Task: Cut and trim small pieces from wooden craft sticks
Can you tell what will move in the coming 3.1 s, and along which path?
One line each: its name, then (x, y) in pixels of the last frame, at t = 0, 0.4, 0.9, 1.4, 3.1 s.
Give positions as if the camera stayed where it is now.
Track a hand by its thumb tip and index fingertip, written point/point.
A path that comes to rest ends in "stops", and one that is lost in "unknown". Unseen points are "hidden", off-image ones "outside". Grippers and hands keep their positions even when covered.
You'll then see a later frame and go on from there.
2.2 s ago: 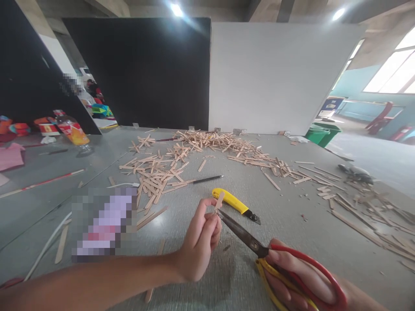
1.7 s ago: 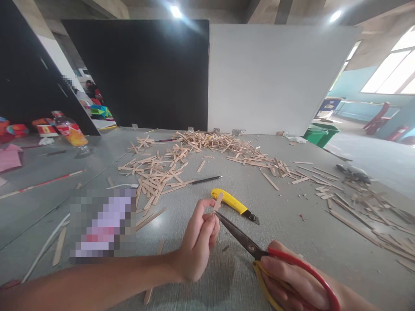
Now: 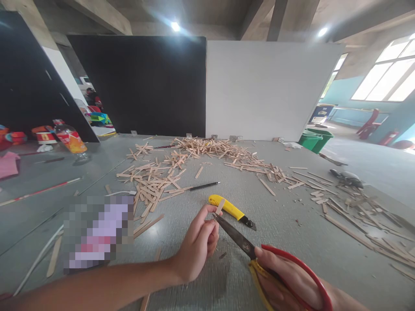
red and yellow handled scissors: (261, 259) (261, 257) (267, 257) (275, 251) hidden
right hand: (252, 245)/(277, 300) (257, 243)/(279, 291) (267, 240)/(290, 296) (272, 232)/(298, 286) unknown

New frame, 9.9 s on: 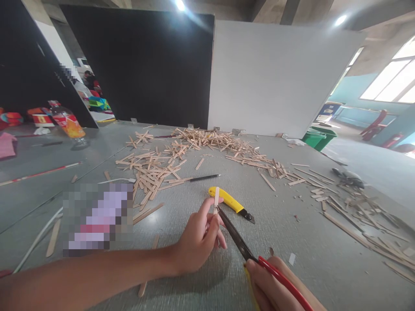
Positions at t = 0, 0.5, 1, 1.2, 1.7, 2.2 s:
wooden craft stick: (217, 200) (211, 197) (212, 197) (212, 197) (209, 197) (203, 189)
red and yellow handled scissors: hidden (282, 233) (281, 234) (280, 236) (268, 250) (262, 259)
left hand: (223, 212)/(224, 203) (219, 205)/(219, 198) (220, 206)/(219, 199) (220, 205)/(219, 198) (217, 205)/(216, 207) (233, 201)/(231, 202)

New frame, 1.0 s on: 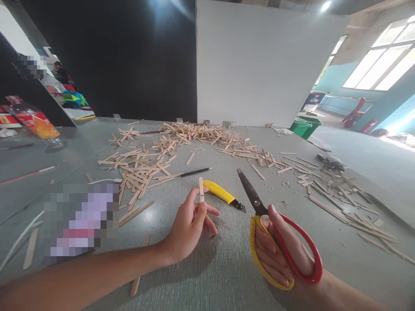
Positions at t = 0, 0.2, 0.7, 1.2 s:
wooden craft stick: (202, 192) (201, 192) (198, 192) (190, 184)
red and yellow handled scissors: (268, 221) (267, 223) (257, 237) (251, 246)
left hand: (209, 199)/(209, 192) (210, 199)/(209, 192) (206, 199)/(205, 201) (220, 194)/(219, 195)
right hand: (266, 207)/(271, 252) (266, 207)/(270, 257) (268, 218)/(251, 274) (257, 237)/(249, 290)

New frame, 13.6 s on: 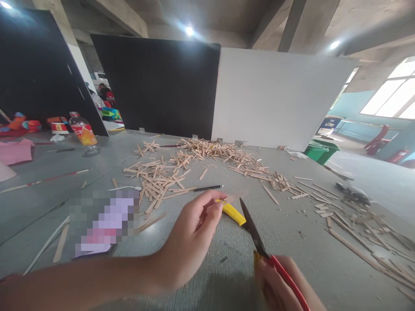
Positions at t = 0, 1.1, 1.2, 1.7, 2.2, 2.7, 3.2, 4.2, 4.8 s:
wooden craft stick: (226, 200) (235, 231) (231, 222) (228, 210) (241, 232) (224, 209) stops
yellow and black utility knife: (235, 215) (235, 215) (236, 211) (268, 203) (265, 223) (261, 231) (253, 235) stops
left hand: (225, 202)/(227, 210) (241, 249)/(234, 243) (239, 237)/(234, 237) (230, 220)/(230, 226) (234, 234)/(235, 238) (228, 219)/(233, 226) (227, 216)/(231, 212) (228, 218)/(231, 215) (228, 219)/(231, 215)

